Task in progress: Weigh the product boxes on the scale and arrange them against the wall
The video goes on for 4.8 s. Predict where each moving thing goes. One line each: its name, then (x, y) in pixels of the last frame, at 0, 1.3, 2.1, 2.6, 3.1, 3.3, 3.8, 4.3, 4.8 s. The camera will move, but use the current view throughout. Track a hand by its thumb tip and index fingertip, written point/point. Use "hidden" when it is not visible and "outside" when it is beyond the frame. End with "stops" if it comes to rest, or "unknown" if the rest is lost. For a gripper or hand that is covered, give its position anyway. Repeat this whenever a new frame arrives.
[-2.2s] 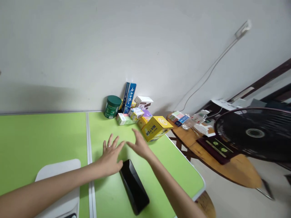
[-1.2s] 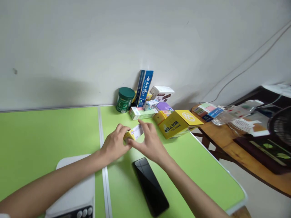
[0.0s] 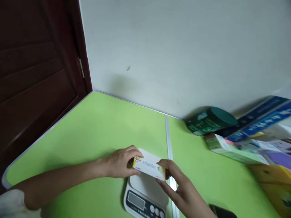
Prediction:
small yellow and white box: (149, 168) (104, 89) stops
small blue and white box: (255, 146) (255, 146) (255, 146) (255, 146) (255, 146) (255, 146) (262, 140) (247, 155) (161, 172)
left hand: (138, 173)/(144, 157) (106, 99)/(102, 89) (110, 110)/(116, 107) (146, 169)/(170, 170) outside (256, 195)/(251, 165) (273, 148)/(275, 136) (260, 163)/(262, 153) (169, 184)/(171, 170)
right hand: (158, 176)/(155, 167) (108, 91)/(109, 89) (122, 119)/(119, 119) (147, 190)/(141, 177) outside (264, 199)/(271, 176) (280, 153)/outside outside (197, 203)/(191, 184)

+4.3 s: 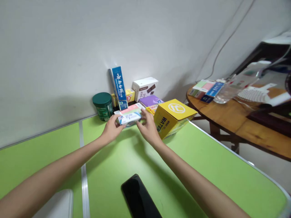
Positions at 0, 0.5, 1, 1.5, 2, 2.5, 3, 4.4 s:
small blue and white box: (130, 118) outside outside (14, 190) outside outside outside hidden
left hand: (124, 125)/(123, 117) outside outside/(25, 214) outside outside outside outside (108, 189)/(117, 176)
right hand: (137, 121)/(141, 108) outside outside/(54, 209) (2, 200)/(15, 185) outside outside outside (109, 197)/(102, 181)

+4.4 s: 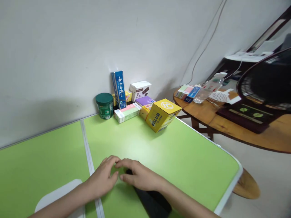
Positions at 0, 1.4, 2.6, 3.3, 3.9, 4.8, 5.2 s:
blue toothpaste box: (119, 90) (42, 217) (37, 176) (17, 142) (13, 143) stops
left hand: (119, 173)/(124, 163) outside/(18, 215) outside outside outside (120, 173)/(127, 166) (124, 122)/(123, 113)
right hand: (120, 178)/(112, 168) (84, 196)/(70, 189) (59, 170)/(59, 159) (36, 137)/(38, 128) (31, 140)/(39, 127) (131, 173)/(120, 169) (134, 127)/(131, 116)

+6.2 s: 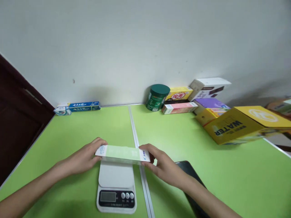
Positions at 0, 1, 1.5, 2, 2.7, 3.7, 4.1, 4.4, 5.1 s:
long green and white box: (123, 154) (110, 138) (86, 105) (86, 102) (82, 103) stops
long pink and white box: (180, 108) (180, 108) (180, 108) (180, 108) (180, 108) (180, 108) (180, 108) (181, 106) (160, 143)
left hand: (102, 156)/(108, 150) (83, 144)/(88, 137) (69, 108)/(72, 103) (70, 104)/(72, 99) (78, 112)/(75, 101) unknown
right hand: (144, 161)/(138, 152) (115, 139)/(118, 133) (91, 105)/(93, 101) (94, 103)/(95, 101) (91, 109)/(91, 103) (161, 188)/(143, 167) (194, 168)/(182, 154) (201, 168)/(190, 157) (200, 161)/(202, 142)

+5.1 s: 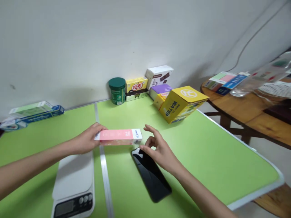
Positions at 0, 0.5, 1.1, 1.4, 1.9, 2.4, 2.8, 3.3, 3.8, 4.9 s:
long pink and white box: (118, 137) (80, 166) (90, 162) (84, 156) (40, 118) (37, 105) (37, 106) (35, 106) (35, 106) (30, 106)
left hand: (100, 142)/(107, 136) (50, 179)/(63, 167) (47, 185)/(56, 163) (47, 175)/(53, 164) (12, 129)/(17, 121) (21, 112)/(23, 109) (31, 117)/(12, 108) (20, 113)/(21, 113) (21, 115)/(23, 113) (37, 181)/(47, 168)
right hand: (141, 145)/(144, 128) (89, 171)/(87, 162) (97, 168)/(100, 153) (89, 159)/(89, 149) (40, 118)/(47, 112) (46, 106)/(49, 104) (48, 109)/(50, 104) (46, 106)/(50, 108) (47, 107)/(51, 109) (45, 163)/(44, 163)

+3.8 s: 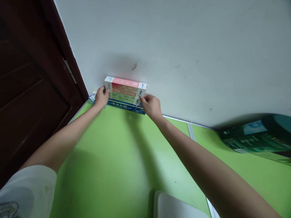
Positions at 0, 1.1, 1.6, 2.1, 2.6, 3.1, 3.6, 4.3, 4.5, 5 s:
long black box: (290, 154) (290, 154) (290, 154) (290, 154) (290, 154) outside outside outside outside outside
left hand: (108, 90)/(108, 88) outside/(142, 201) outside unknown
right hand: (141, 96)/(140, 101) (155, 206)/(142, 193) unknown

